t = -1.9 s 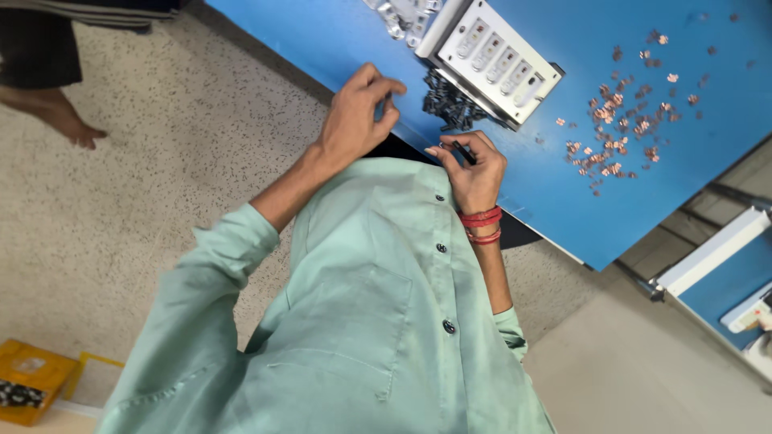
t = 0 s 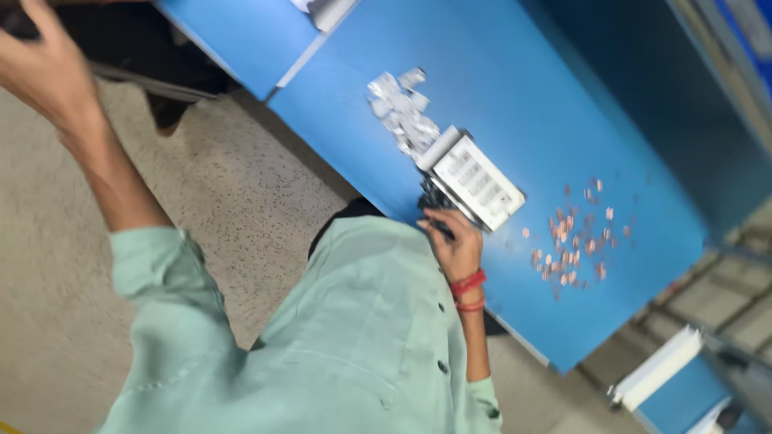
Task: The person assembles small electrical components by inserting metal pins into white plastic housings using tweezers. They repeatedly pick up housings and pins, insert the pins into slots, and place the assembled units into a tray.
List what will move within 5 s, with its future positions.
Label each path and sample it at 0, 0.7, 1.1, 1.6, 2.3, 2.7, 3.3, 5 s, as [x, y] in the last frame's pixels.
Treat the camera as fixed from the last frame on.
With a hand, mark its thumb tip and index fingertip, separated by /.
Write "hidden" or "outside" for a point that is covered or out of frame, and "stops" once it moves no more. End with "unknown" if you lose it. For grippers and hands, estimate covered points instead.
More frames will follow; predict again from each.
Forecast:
black tweezers: [443, 229] [458, 251] [457, 251] [458, 267] [464, 277] [484, 293] [477, 304] [522, 256]
white plastic housing: hidden [419, 183] [433, 229] [432, 228] [448, 235] [480, 214] [486, 201] hidden
left hand: [81, 3]/outside [413, 190]/[428, 178] [434, 239]/[451, 228] [432, 238]/[448, 229] [440, 240]/[462, 239] [471, 225]/[484, 208] [480, 208]/[496, 192] unknown
right hand: [423, 225]/[430, 214] [428, 239]/[441, 233] [443, 246]/[451, 241] [448, 262]/[457, 259] [452, 270]/[462, 266] [476, 284]/[487, 283] [471, 299]/[481, 296] [506, 250]/[499, 246]

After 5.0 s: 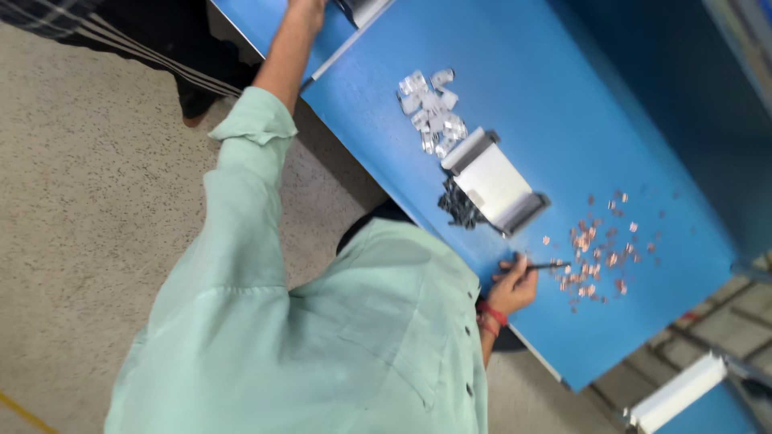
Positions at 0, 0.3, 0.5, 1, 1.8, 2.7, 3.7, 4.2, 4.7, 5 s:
black tweezers: [540, 266] [543, 278] [541, 284] [533, 270] [481, 271] [478, 271] [486, 281] [494, 271] [515, 301] [520, 290]
white plastic housing: hidden hidden hidden hidden hidden [424, 141] [461, 233] [475, 210] hidden hidden
right hand: [525, 259]/[517, 254] [523, 269]/[530, 263] [524, 276]/[535, 270] [520, 258]/[532, 258] [465, 256]/[482, 254] [451, 258]/[467, 263] [481, 282]/[491, 285] [487, 268]/[499, 270] [519, 291]/[517, 284] [517, 275]/[515, 276]

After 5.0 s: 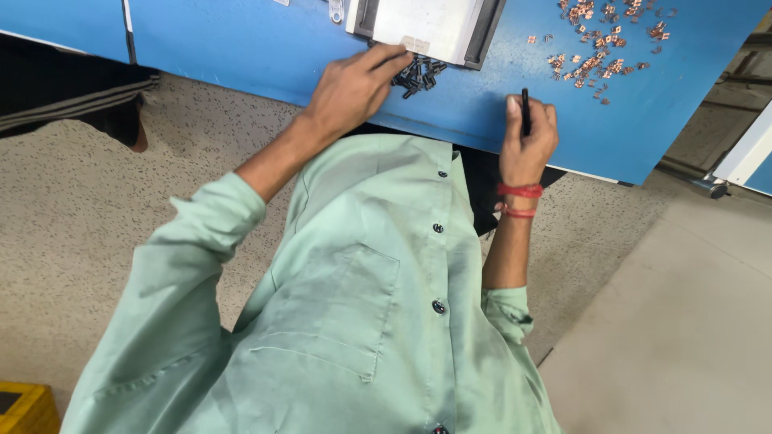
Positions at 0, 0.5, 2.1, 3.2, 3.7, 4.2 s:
black tweezers: [525, 112] [538, 47] [455, 130] [458, 136] [508, 119] [551, 53]
white plastic housing: hidden hidden [343, 15] [416, 101] hidden hidden
left hand: [386, 78]/[404, 55] [394, 82]/[409, 64] [346, 40]/[352, 17] [419, 112]/[437, 92] unknown
right hand: [512, 98]/[512, 100] [516, 42]/[527, 40] [427, 130]/[430, 115] [448, 136]/[457, 133] [512, 115]/[508, 105] [532, 42]/[541, 42]

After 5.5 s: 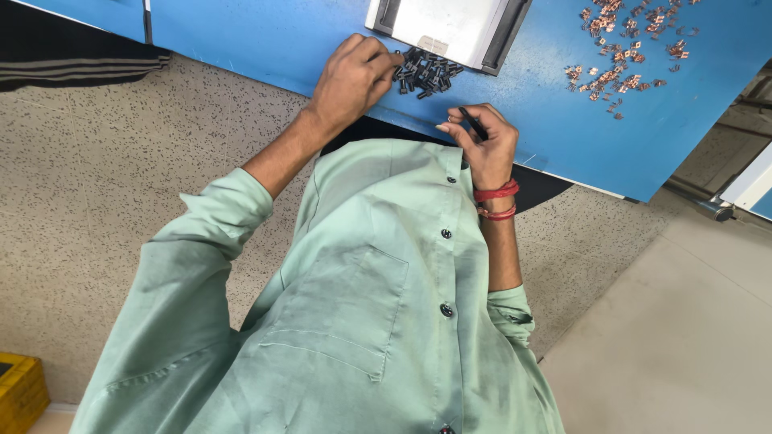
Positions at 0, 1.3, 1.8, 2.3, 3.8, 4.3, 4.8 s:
black tweezers: [473, 123] [462, 138] [477, 128] [471, 129] [476, 127] [473, 118] [481, 140]
white five-slot tray: outside outside hidden hidden [449, 14] stops
white plastic housing: hidden hidden hidden hidden outside [444, 94] [432, 96]
small black pin: hidden [438, 128] [450, 118] [444, 120] [449, 118] hidden hidden
left hand: [390, 74]/[399, 59] [428, 115]/[431, 104] unknown
right hand: [444, 124]/[454, 114] [433, 133]/[442, 115] [448, 127]/[459, 111] [444, 128]/[456, 113] [449, 123]/[459, 108] [440, 117]/[458, 108] [471, 138]/[479, 134]

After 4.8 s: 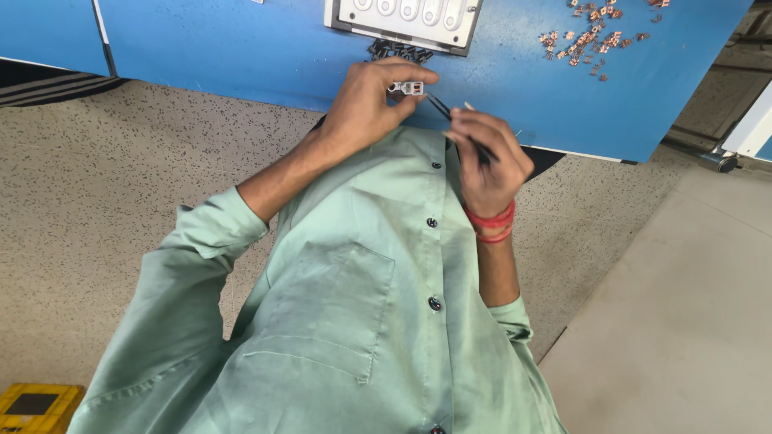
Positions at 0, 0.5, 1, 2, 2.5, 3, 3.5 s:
black tweezers: [461, 127] [463, 111] [511, 105] [529, 63] [464, 116] [439, 130] [445, 115]
white plastic housing: [408, 88] [380, 37] [364, 5] outside stops
small black pin: hidden hidden hidden [366, 70] [427, 102] [414, 127] [416, 107]
left hand: [416, 99]/[434, 76] [385, 54]/[393, 22] [366, 17]/[362, 4] [361, 86]/[375, 63] [412, 96]/[422, 94] [408, 131]/[414, 112] outside
right hand: [451, 126]/[458, 121] [452, 111]/[462, 105] [502, 114]/[504, 90] [501, 60]/[527, 43] [436, 112]/[444, 106] [414, 143]/[415, 117] [421, 117]/[429, 100]

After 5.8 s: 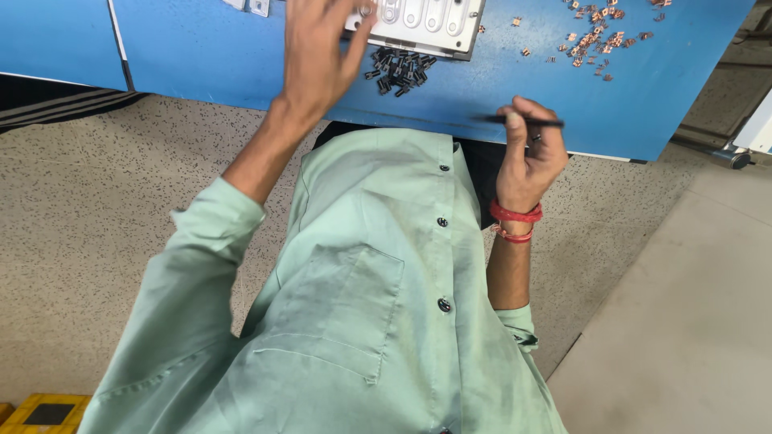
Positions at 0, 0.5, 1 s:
black tweezers: [521, 121] [536, 64] [477, 128]
small black pin: hidden [368, 77] [446, 101]
left hand: [371, 25]/[370, 8] [369, 88]/[374, 66] [434, 97]/[445, 102]
right hand: [515, 115]/[517, 104] [521, 51]/[530, 48] [449, 113]/[459, 98]

